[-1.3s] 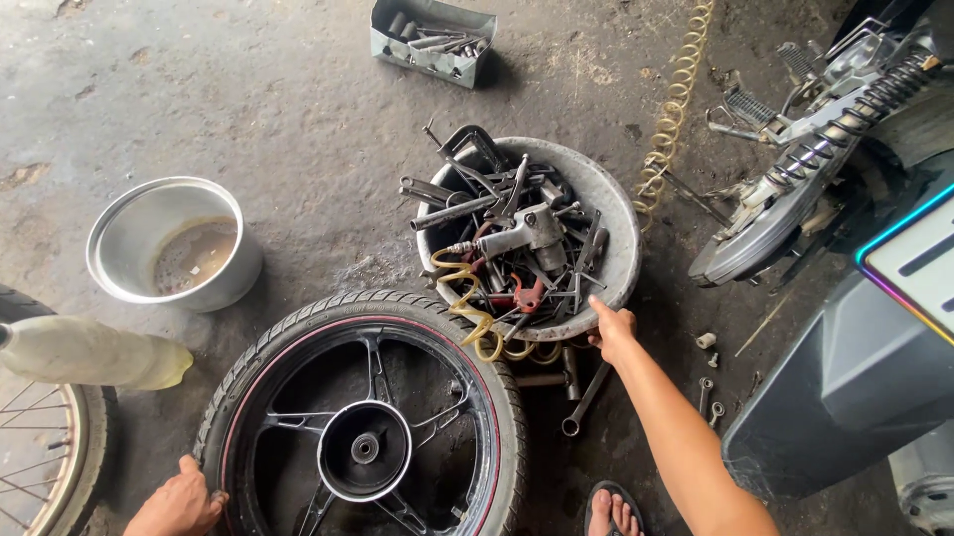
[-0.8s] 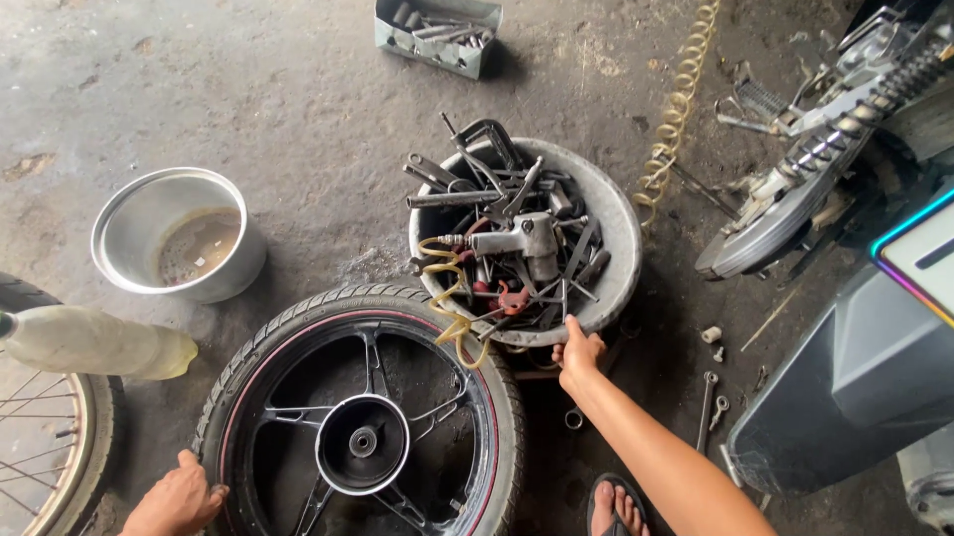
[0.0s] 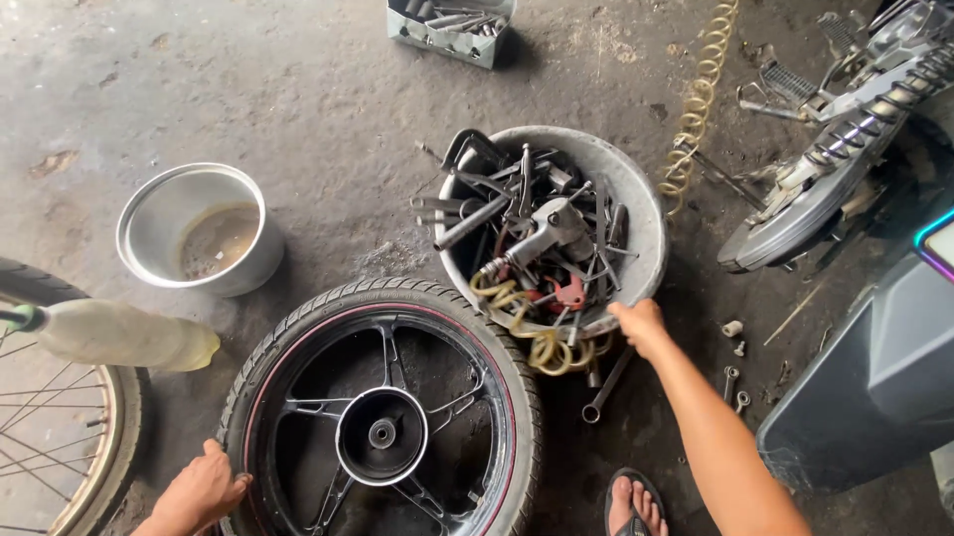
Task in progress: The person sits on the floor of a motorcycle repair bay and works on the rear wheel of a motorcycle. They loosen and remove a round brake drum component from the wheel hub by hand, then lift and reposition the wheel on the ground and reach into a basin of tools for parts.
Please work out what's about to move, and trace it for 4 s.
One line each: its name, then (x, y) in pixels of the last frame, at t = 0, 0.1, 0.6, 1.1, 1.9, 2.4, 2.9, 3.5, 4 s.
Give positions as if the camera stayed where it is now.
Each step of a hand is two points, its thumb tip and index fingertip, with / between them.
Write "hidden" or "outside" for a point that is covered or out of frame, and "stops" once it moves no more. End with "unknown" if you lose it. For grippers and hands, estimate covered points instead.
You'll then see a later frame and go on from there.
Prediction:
grey basin of tools: (552, 232) (551, 241) (556, 245) (563, 256) (553, 269) stops
metal pliers: (525, 182) (525, 182) (525, 182) (525, 182) (499, 217) (487, 214) (269, 367) outside outside
left hand: (249, 478)/(213, 467) (246, 477)/(211, 466) (247, 477)/(212, 466) (246, 478)/(211, 462) (248, 495)/(210, 481) (256, 495)/(222, 478) (269, 498)/(285, 450) outside/(350, 523) outside/(351, 508)
right hand: (610, 309)/(623, 312) (618, 294)/(647, 289) (449, 294)/(468, 286) (496, 329)/(508, 322) (503, 249)/(493, 244) (515, 210)/(524, 209) (462, 270)/(458, 275) outside outside

